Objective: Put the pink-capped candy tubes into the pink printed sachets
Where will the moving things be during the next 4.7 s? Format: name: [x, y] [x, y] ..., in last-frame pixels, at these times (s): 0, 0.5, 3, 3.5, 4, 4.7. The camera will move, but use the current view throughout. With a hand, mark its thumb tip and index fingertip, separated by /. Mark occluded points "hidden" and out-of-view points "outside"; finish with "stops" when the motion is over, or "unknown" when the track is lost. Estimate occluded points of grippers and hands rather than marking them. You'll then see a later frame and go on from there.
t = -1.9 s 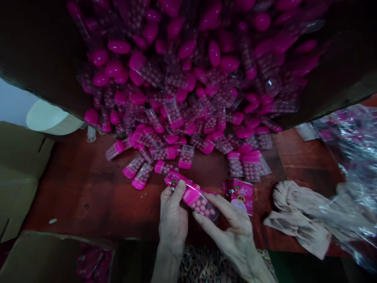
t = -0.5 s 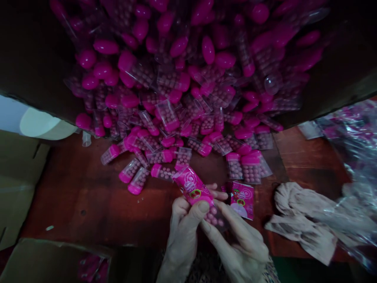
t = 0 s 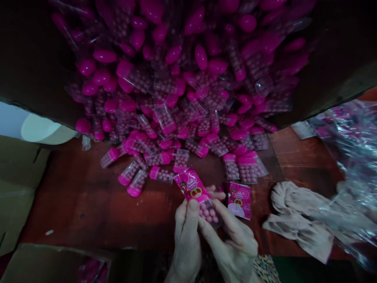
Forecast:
pink-capped candy tube: [206, 209] [199, 213] hidden hidden hidden hidden
crumpled beige cloth: [299, 218] [299, 218] [310, 215] [301, 218] stops
right hand: [202, 216]/[207, 197] [192, 231]/[199, 205] [315, 236]/[303, 211] [245, 225]/[239, 215] [211, 218]/[201, 210] [206, 220]/[211, 204]

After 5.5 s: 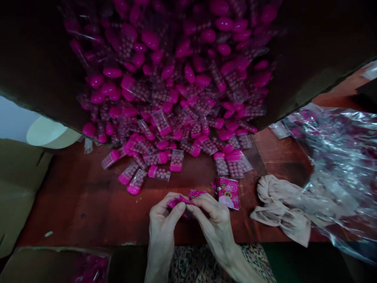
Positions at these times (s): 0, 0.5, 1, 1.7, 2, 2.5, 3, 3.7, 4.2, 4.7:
pink-capped candy tube: [159, 173] [159, 173] [160, 176] [179, 193] [178, 199] [179, 200] [181, 200] [184, 200] [185, 194] [184, 194]
pink printed sachet: [179, 204] [163, 200] [141, 196] [154, 189] [154, 189] [157, 189] [161, 189] [161, 187] [167, 181] [165, 183]
left hand: [184, 204]/[184, 197] [164, 200]/[163, 196] [136, 190]/[135, 192] [147, 185]/[146, 182] [148, 183]/[150, 182] [162, 184]/[158, 181] [166, 185]/[161, 181] [170, 190]/[165, 185] [168, 183]/[169, 182] [169, 184]/[171, 186]
right hand: [189, 203]/[186, 209] [170, 197]/[168, 201] [164, 182]/[162, 170] [172, 199]/[175, 193] [174, 202]/[174, 198] [175, 203]/[175, 200] [177, 204]/[176, 197] [179, 206]/[178, 200] [183, 197]/[180, 188] [183, 199]/[178, 190]

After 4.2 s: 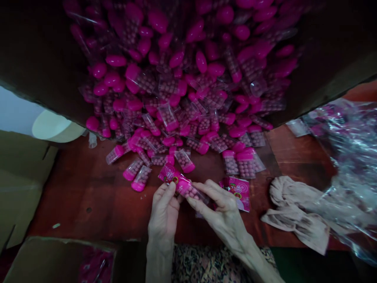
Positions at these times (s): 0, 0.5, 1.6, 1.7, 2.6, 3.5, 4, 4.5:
pink-capped candy tube: [193, 193] [192, 194] [193, 198] [194, 196] [194, 199] [197, 204] [191, 200] [190, 198]
left hand: [175, 181]/[176, 180] [176, 183]/[177, 184] [178, 185]/[181, 181] [177, 185]/[181, 182] [180, 183]/[186, 182] [188, 194]/[193, 189] [179, 186]/[185, 182] [178, 189]/[184, 182]
right hand: [191, 197]/[188, 188] [191, 199]/[185, 190] [192, 205]/[185, 186] [192, 205]/[182, 188] [194, 210]/[188, 189] [195, 209]/[185, 188] [196, 207]/[186, 209] [192, 204]/[189, 217]

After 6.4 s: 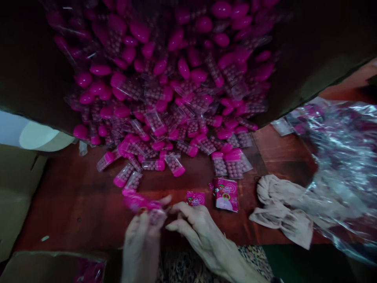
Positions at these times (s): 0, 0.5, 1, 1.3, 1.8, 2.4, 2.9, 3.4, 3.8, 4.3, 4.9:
pink printed sachet: [196, 200] [196, 200] [196, 200] [196, 200] [196, 200] [195, 210] [188, 208] [180, 203] [173, 200] [157, 197] [146, 196]
right hand: [169, 222]/[168, 221] [289, 207]/[289, 196] [294, 227]/[290, 207] [302, 231]/[293, 215] [288, 235]/[291, 220] [200, 223]/[192, 217] [188, 216]/[190, 227] [188, 208]/[189, 224] [178, 201]/[180, 218] [167, 200]/[168, 204] [173, 171]/[172, 156]

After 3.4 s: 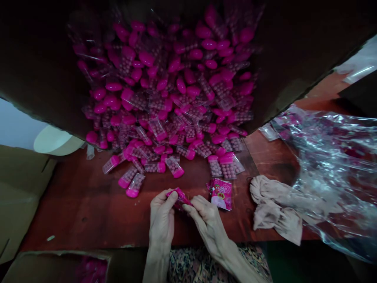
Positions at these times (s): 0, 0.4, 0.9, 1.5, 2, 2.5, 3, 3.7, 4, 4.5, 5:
pink-capped candy tube: [174, 167] [174, 167] [174, 167] [173, 166] [185, 190] [183, 187] [182, 186] [183, 186] [182, 187] [181, 187] [182, 191]
pink printed sachet: [179, 199] [173, 198] [159, 194] [149, 194] [153, 190] [158, 189] [162, 189] [162, 189] [162, 187] [163, 184] [164, 187]
left hand: [177, 191]/[176, 191] [169, 190]/[168, 193] [160, 190]/[159, 190] [147, 186]/[143, 187] [150, 183]/[147, 183] [156, 185]/[156, 183] [166, 189]/[162, 184] [170, 188]/[162, 179] [170, 187]/[163, 185] [169, 186]/[170, 185] [173, 194]/[172, 188]
right hand: [186, 202]/[187, 218] [178, 197]/[179, 213] [168, 196]/[169, 201] [173, 172]/[172, 159] [176, 180]/[188, 183] [178, 177]/[184, 180] [178, 176]/[184, 181] [179, 179]/[185, 186] [180, 181]/[181, 186] [180, 183]/[181, 187] [182, 187]/[181, 196]

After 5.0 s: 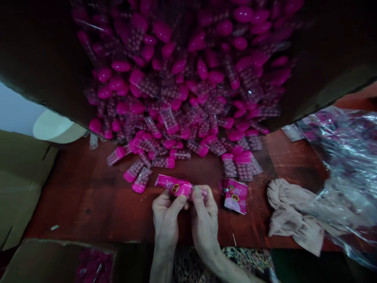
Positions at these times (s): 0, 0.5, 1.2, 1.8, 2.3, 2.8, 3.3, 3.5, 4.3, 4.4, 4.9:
pink-capped candy tube: [194, 191] [194, 197] [191, 201] [186, 202] [179, 202] [177, 203] [177, 203] [178, 200] [184, 196] stops
pink printed sachet: [173, 186] [172, 189] [168, 193] [171, 184] [168, 184] [161, 194] [162, 198] [162, 194] [164, 187] [166, 186] [170, 185]
left hand: [185, 194]/[183, 188] [182, 195]/[185, 192] [181, 197]/[192, 194] [178, 190]/[192, 192] [166, 193]/[181, 184] [148, 186]/[142, 179] [148, 190]/[151, 194] [146, 188]/[144, 186] [174, 190]/[177, 185] [175, 191]/[179, 186] [172, 193]/[180, 186]
right hand: [196, 188]/[193, 197] [196, 192]/[195, 202] [192, 200]/[190, 210] [182, 203]/[176, 204] [182, 196]/[178, 211] [179, 198]/[169, 189] [179, 196]/[170, 192] [180, 197]/[171, 189] [182, 197]/[183, 201] [181, 199]/[187, 213] [184, 197]/[183, 209]

